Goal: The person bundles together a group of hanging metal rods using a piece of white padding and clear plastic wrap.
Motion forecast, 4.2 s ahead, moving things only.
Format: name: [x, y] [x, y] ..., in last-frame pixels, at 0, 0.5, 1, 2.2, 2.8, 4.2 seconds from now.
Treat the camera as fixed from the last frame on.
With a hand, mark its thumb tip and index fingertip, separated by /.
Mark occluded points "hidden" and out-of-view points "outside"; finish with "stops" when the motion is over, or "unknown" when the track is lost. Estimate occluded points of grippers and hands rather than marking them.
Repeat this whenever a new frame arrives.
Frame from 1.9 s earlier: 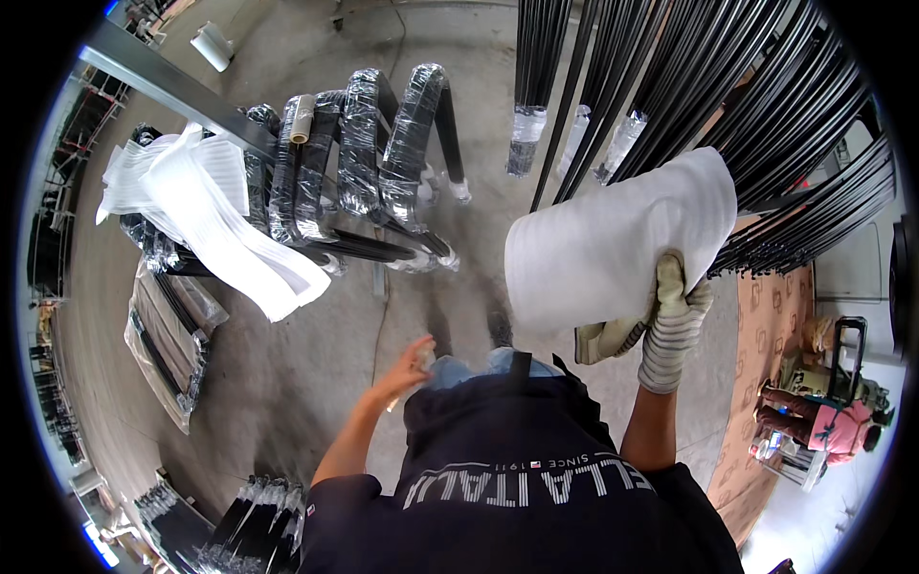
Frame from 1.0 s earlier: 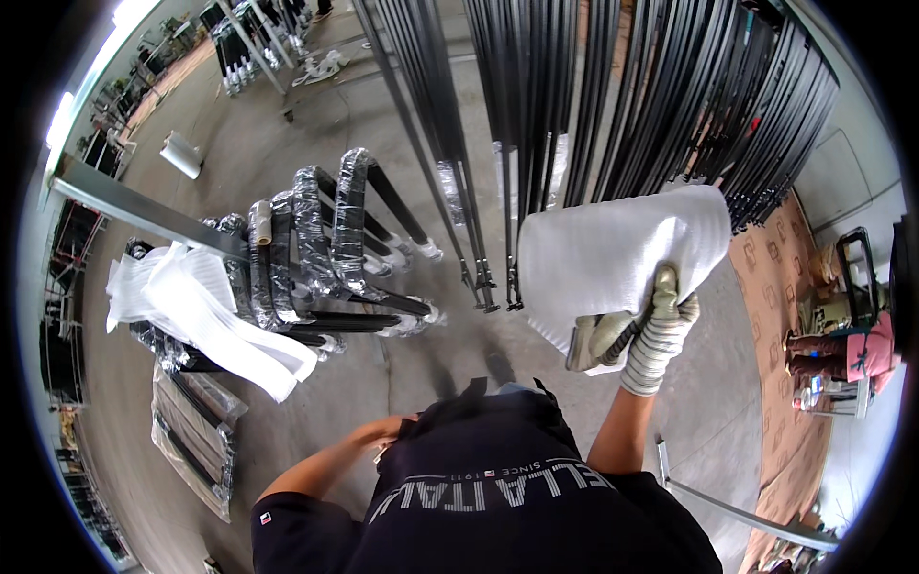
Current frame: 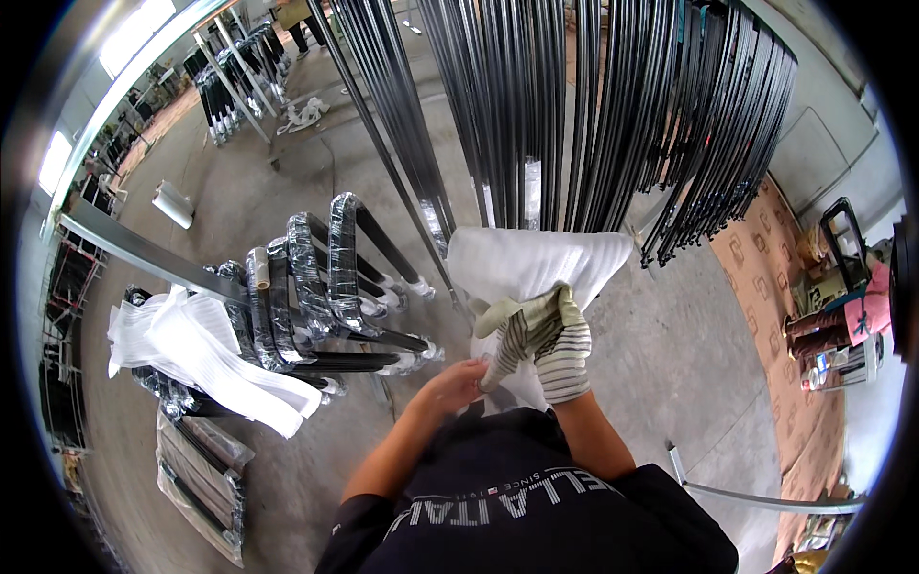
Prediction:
white foam padding sheet: [534, 264] [490, 278] [445, 342] [409, 353] [430, 353] [476, 350]
left hand: [483, 361]/[498, 360] [411, 337]/[430, 323] [407, 370]/[411, 349] [307, 293]/[319, 262] [371, 295]/[366, 269] [447, 310]/[449, 306]
right hand: [570, 293]/[555, 287] [484, 328]/[491, 323] [407, 389]/[421, 388] [388, 396]/[398, 389] [439, 374]/[445, 362] [503, 322]/[507, 322]

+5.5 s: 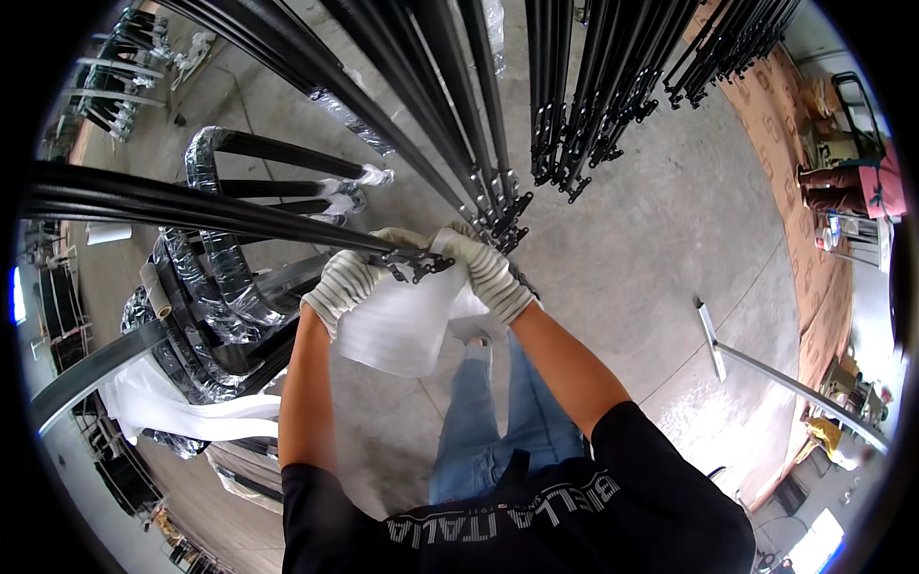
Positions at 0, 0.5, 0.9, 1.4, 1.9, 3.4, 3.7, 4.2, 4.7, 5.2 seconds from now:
white foam padding sheet: [409, 319] [423, 335] [417, 357] [417, 336] [438, 323] [468, 289] [479, 300] [462, 316] [447, 344] [461, 318]
bundle of black metal rods: [201, 208] [171, 236] [118, 291] [132, 279] [183, 218] [315, 169] [340, 158] [329, 174] [267, 186] [274, 184]
left hand: [398, 263]/[407, 246] [406, 278]/[413, 267] [414, 279]/[424, 266] [418, 289]/[425, 270] [379, 283]/[385, 269] [463, 228]/[476, 199] [473, 254]/[491, 227] [454, 264]/[478, 238] [456, 257]/[476, 236] [436, 231]/[456, 196]
right hand: [444, 246]/[435, 239] [446, 253]/[446, 245] [457, 264]/[452, 261] [433, 248]/[433, 240] [421, 246]/[421, 245] [505, 262]/[501, 246] [501, 266]/[500, 255] [481, 273]/[485, 263] [484, 304]/[483, 289] [479, 261]/[482, 257]

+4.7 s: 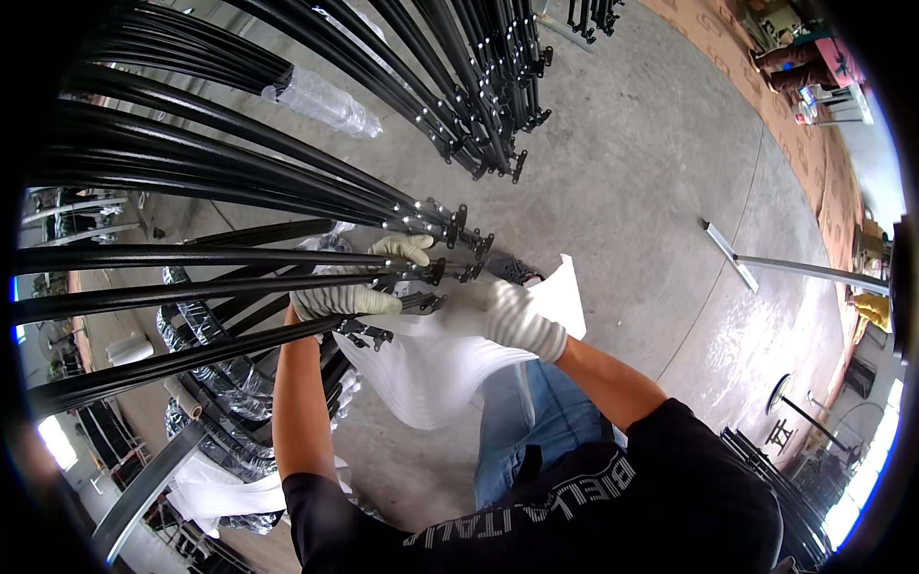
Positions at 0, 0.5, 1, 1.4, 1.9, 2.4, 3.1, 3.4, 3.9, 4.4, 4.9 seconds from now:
white foam padding sheet: [438, 362] [453, 331] [461, 298] [486, 275] [455, 299] [490, 275] [503, 264] [524, 265] [529, 252] [477, 283] [476, 276]
bundle of black metal rods: [201, 301] [219, 289] [216, 297] [204, 312] [192, 303] [182, 284] [194, 247] [213, 189] [260, 45] [160, 122] [203, 132]
left hand: [414, 282]/[425, 256] [382, 267]/[391, 228] [415, 306]/[439, 268] [407, 304]/[424, 278] [334, 251]/[359, 237] [350, 253]/[381, 253] [378, 250]/[411, 272] [381, 239]/[412, 248] [361, 254]/[366, 249] [358, 309]/[357, 287] [473, 485]/[477, 475]
right hand: [459, 315]/[458, 300] [452, 273]/[455, 267] [463, 252]/[472, 245] [461, 251]/[471, 244] [465, 225]/[467, 216] [416, 312]/[425, 292] [413, 313]/[431, 268] [399, 330]/[404, 266] [373, 302]/[385, 282] [350, 303]/[351, 296] [354, 282]/[353, 271]

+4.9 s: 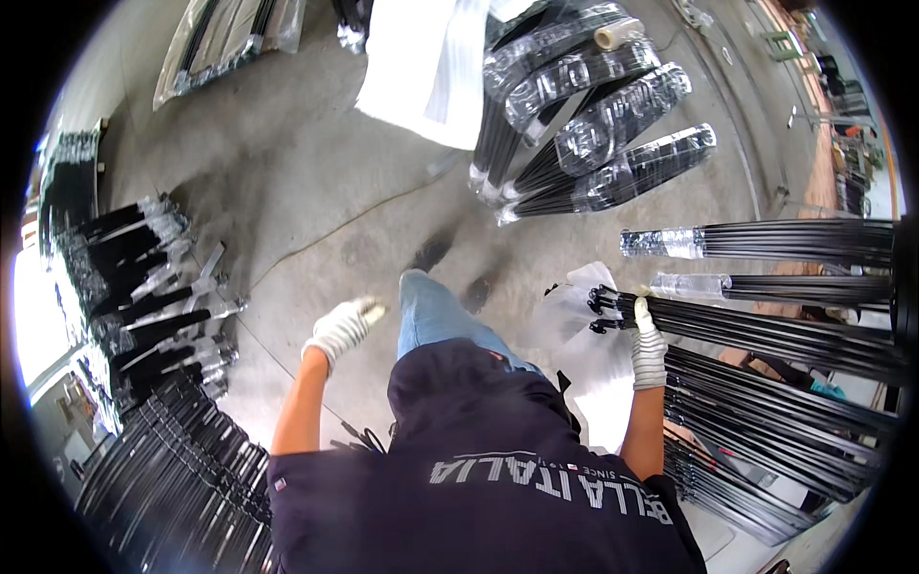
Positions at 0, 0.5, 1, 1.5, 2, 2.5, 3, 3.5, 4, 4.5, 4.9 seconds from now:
white foam padding sheet: [586, 352] [568, 344] [559, 343] [530, 336] [541, 325] [549, 323] [585, 340] stops
bundle of black metal rods: [761, 337] [794, 299] [744, 284] [739, 252] [743, 219] [763, 226] [773, 320] stops
left hand: [380, 305]/[378, 300] [591, 275]/[615, 265] [620, 282]/[623, 278] [634, 282]/[638, 278] [639, 272]/[642, 266] [643, 282]/[656, 270] [605, 436]/[610, 431] [518, 464]/[519, 458] [551, 401]/[560, 397] [514, 368]/[526, 367] [498, 356]/[511, 345]
right hand: [639, 299]/[638, 293] [628, 292]/[628, 283] [616, 297]/[615, 291] [610, 327]/[607, 330] [634, 334]/[632, 335] [658, 359]/[662, 354] [476, 453]/[460, 449] [455, 448]/[427, 424] [541, 470]/[512, 445] [567, 501]/[537, 492] [563, 545]/[539, 534]

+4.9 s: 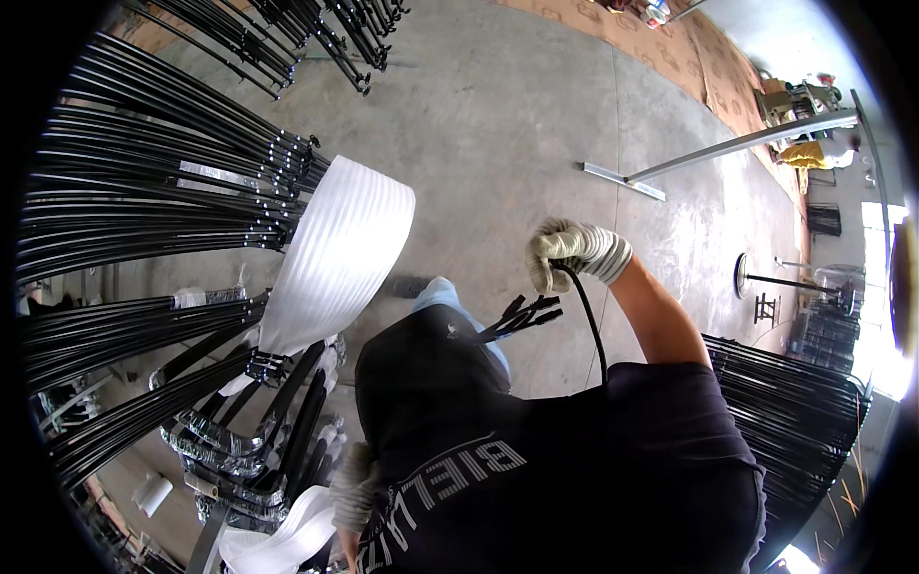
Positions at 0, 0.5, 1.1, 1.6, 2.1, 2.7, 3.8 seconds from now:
left hand: [380, 463]/[370, 447] [376, 458]/[370, 445] [376, 458]/[368, 433] [385, 456]/[378, 438] [401, 434]/[391, 414] [437, 390]/[442, 355] [456, 511]/[455, 491]
right hand: [543, 245]/[543, 284] [559, 305]/[538, 306] [585, 348]/[575, 355] [562, 277]/[547, 276] [394, 326]/[395, 320] [543, 319]/[544, 318] [317, 319]/[315, 311]

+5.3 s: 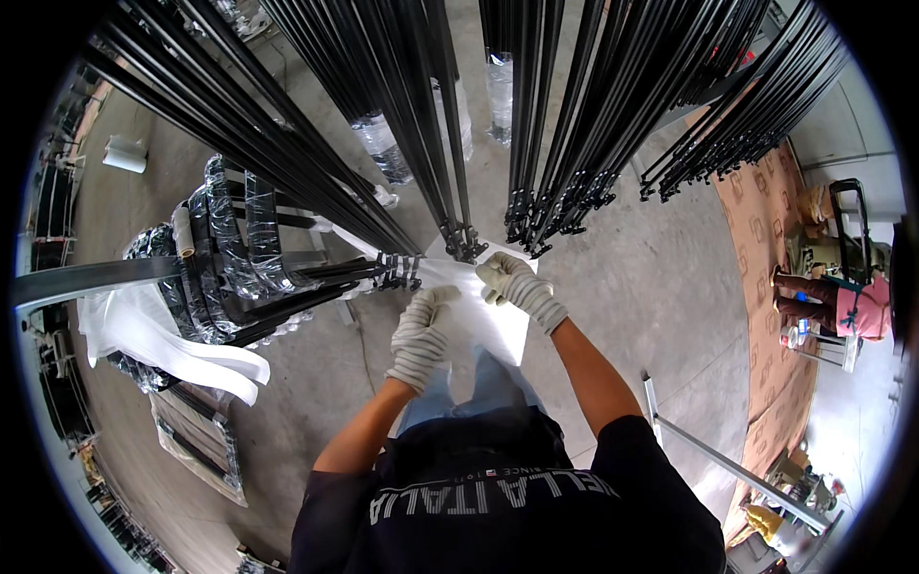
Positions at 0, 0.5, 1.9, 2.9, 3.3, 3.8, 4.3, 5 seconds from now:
white foam padding sheet: [474, 298] [466, 300] [406, 281] [431, 295] [467, 305] [426, 316] [414, 312] [410, 321]
bundle of black metal rods: [258, 129] [258, 129] [328, 150] [336, 124] [336, 124] [236, 181] [221, 183] [224, 173]
left hand: [446, 307]/[452, 294] [347, 248]/[338, 221] [308, 212]/[306, 211] [333, 261]/[334, 259] [415, 313]/[410, 305] [440, 244]/[415, 223] [441, 243]/[439, 220] [432, 236]/[421, 215]
right hand: [475, 276]/[483, 276] [480, 287]/[490, 279] [381, 267]/[374, 239] [440, 247]/[452, 243] [483, 275]/[483, 268] [461, 281]/[465, 277] [452, 268]/[459, 254] [450, 246]/[464, 232]

